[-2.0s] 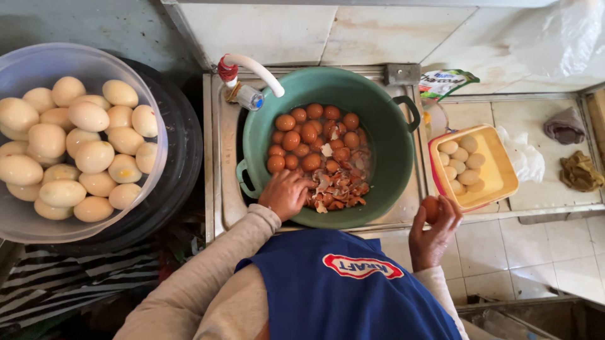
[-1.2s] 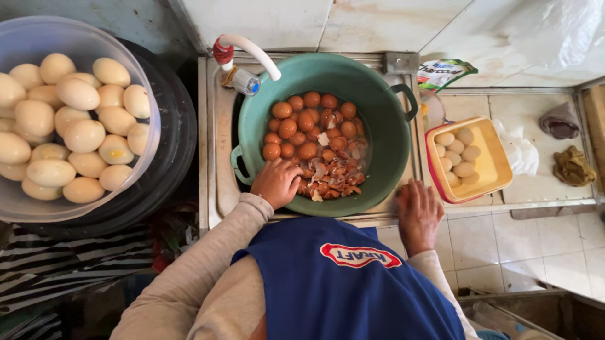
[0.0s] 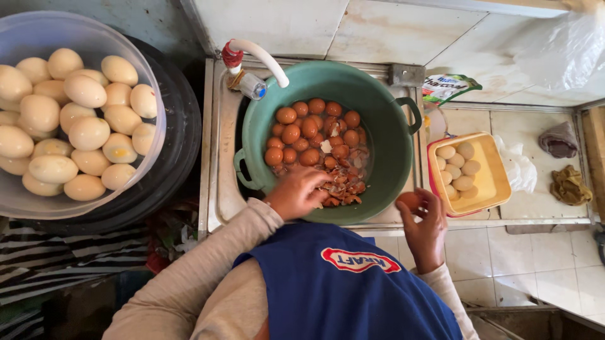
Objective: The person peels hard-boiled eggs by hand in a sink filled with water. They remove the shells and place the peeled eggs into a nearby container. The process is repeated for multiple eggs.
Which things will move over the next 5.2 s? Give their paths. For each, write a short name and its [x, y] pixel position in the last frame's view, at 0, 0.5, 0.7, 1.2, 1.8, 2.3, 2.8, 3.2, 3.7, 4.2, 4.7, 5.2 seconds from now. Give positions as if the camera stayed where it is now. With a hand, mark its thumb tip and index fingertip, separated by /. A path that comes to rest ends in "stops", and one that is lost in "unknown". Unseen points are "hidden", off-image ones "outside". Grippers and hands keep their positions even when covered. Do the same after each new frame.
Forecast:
brown-shelled boiled egg: [409, 203] [338, 184] [337, 187] [333, 178] [334, 184] [329, 179] [327, 180] [329, 185] [329, 181] [335, 182] [333, 181] [338, 185]
left hand: [324, 195]/[329, 180] [343, 201]/[340, 171] [347, 203]/[340, 173] [341, 192]/[336, 166] [344, 198]/[333, 172] [337, 190]/[335, 163] [338, 187]/[331, 171] [339, 197]/[333, 175] [339, 193]/[334, 168] [341, 196]/[343, 170] [343, 193]/[337, 171] [344, 197]/[346, 171]
right hand: [398, 204]/[416, 190] [347, 186]/[346, 170] [349, 181]/[345, 170] [358, 189]/[347, 177] [347, 179]/[348, 173] [346, 184]/[344, 173] [340, 179]/[343, 173] [353, 178]/[356, 175] [342, 180]/[340, 170] [353, 176]/[355, 174] [340, 188]/[343, 172] [355, 180]/[351, 176]

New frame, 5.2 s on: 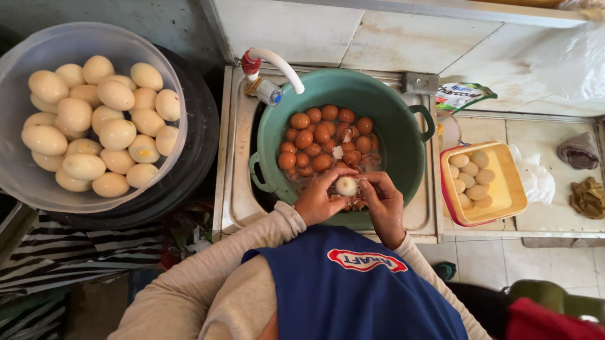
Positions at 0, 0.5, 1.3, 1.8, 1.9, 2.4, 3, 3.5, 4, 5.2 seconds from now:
brown-shelled boiled egg: [346, 186] [340, 188] [337, 183] [342, 188] [340, 183] [336, 181] [335, 180] [339, 182] [337, 179] [317, 169]
left hand: [352, 198]/[355, 173] [348, 196]/[348, 172] [347, 191]/[342, 172] [349, 196]/[348, 173] [345, 193]/[347, 171] [347, 185]/[343, 173] [343, 188]/[340, 169] [342, 192]/[346, 170] [334, 181]/[337, 166] [315, 158]/[319, 156]
right hand: [363, 182]/[360, 178] [371, 176]/[369, 170] [351, 184]/[350, 175] [358, 179]/[360, 176] [360, 180]/[359, 176] [351, 181]/[350, 172] [352, 182]/[349, 172] [356, 177]/[357, 171] [372, 171]/[375, 169] [334, 160]/[331, 154]

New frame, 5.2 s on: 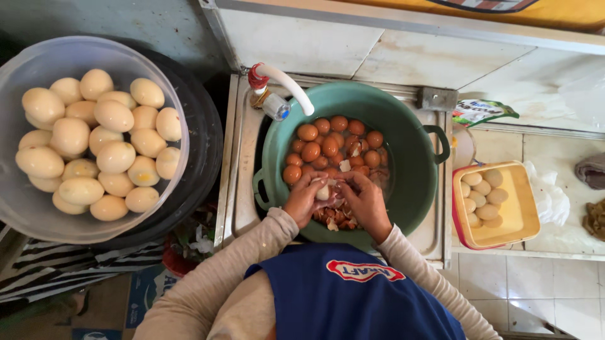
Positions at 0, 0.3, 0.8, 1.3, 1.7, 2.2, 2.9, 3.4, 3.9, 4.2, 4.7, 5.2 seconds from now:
brown-shelled boiled egg: [323, 192] [305, 171] [310, 160] [316, 156] [319, 161] [327, 154] [324, 174] [314, 196] [317, 199] [327, 205] [363, 219] [358, 220]
left hand: [321, 180]/[325, 177] [303, 164]/[307, 157] [306, 156]/[310, 152] [307, 151]/[316, 147] [313, 153]/[319, 152] [319, 150]/[324, 147] [320, 175]/[324, 159] [308, 204]/[311, 180] [308, 199]/[314, 178] [312, 194]/[323, 186] [319, 209]/[323, 204] [349, 225]/[349, 215]
right hand: [341, 186]/[338, 179] [349, 189]/[346, 184] [356, 141]/[362, 138] [369, 130]/[361, 133] [362, 134]/[360, 128] [336, 154]/[339, 147] [340, 172]/[338, 166] [339, 185]/[337, 179] [326, 219]/[332, 185] [326, 219]/[327, 185] [356, 230]/[350, 193] [343, 231]/[347, 193]

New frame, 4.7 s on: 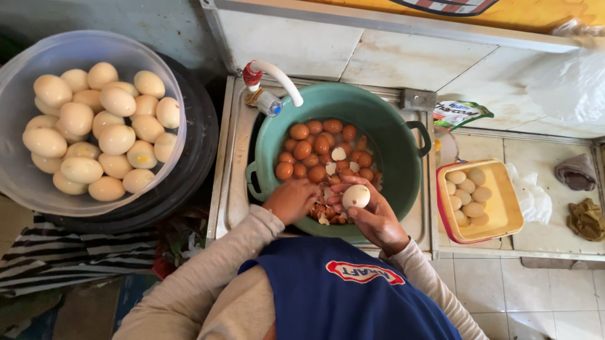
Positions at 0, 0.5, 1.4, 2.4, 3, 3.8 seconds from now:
brown-shelled boiled egg: [356, 197] [351, 198] [347, 202] [399, 189] [470, 227] [470, 227]
brown-shelled boiled egg: [285, 171] [285, 171] [285, 171] [285, 171] [313, 175] [432, 230]
left hand: [316, 198]/[319, 193] [344, 203]/[343, 193] [344, 202]/[343, 195] [306, 178]/[309, 169] [319, 184]/[313, 167] [310, 186]/[304, 187]
right hand: [351, 210]/[344, 177] [339, 214]/[341, 179] [340, 214]/[340, 182] [393, 200]/[399, 172] [420, 191]/[427, 181] [425, 233]/[444, 218]

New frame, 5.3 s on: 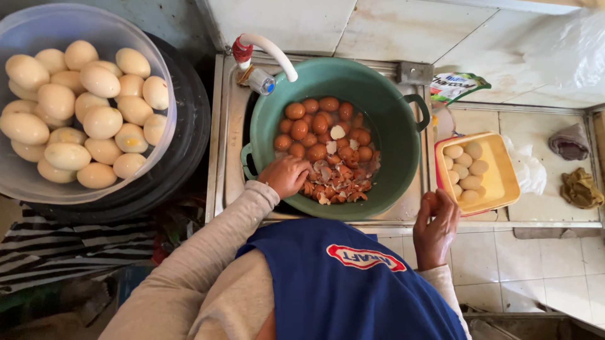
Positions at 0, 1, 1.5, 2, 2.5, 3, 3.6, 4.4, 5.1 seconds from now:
brown-shelled boiled egg: [433, 203] [421, 212] [310, 179] [274, 173] [311, 169] [308, 166] [311, 169] [314, 169] [376, 173]
left hand: [306, 172]/[306, 170] [307, 172]/[308, 166] [332, 183]/[325, 156] [307, 169]/[299, 153] [324, 184]/[320, 150] [322, 174]/[313, 149] [325, 180]/[322, 158] [328, 176]/[319, 161] [359, 178]/[362, 166]
right hand: [422, 201]/[437, 188] [414, 212]/[423, 196] [330, 176]/[334, 158] [302, 159]/[295, 148] [337, 159]/[333, 152] [327, 162]/[325, 155] [338, 166]/[340, 165] [332, 166]/[329, 157] [368, 175]/[369, 167]

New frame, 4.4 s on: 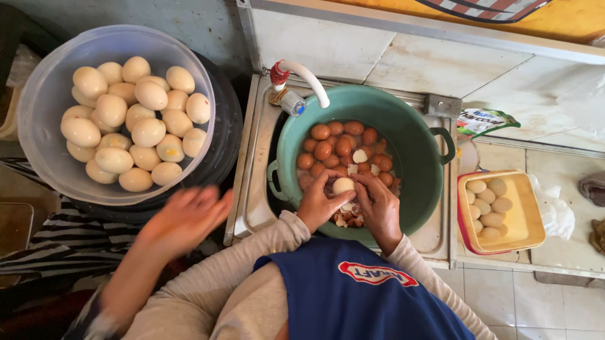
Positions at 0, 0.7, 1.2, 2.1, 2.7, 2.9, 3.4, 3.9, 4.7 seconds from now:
brown-shelled boiled egg: [343, 187] [378, 193] [370, 188] [359, 170] [393, 180] [419, 177] [428, 188] [423, 184] [433, 202]
left hand: [353, 195]/[345, 180] [383, 200]/[386, 189] [361, 192]/[364, 179] [353, 171]/[352, 158] [375, 179]/[377, 165] [410, 181]/[415, 164] [435, 167]/[436, 160] [417, 161]/[428, 171] [433, 205]/[445, 189]
right hand: [358, 186]/[356, 177] [392, 198]/[393, 191] [398, 191]/[395, 188] [396, 190]/[395, 177] [433, 184]/[429, 177] [446, 177]/[445, 172] [421, 203]/[413, 189] [444, 197]/[441, 186] [462, 203]/[458, 190]

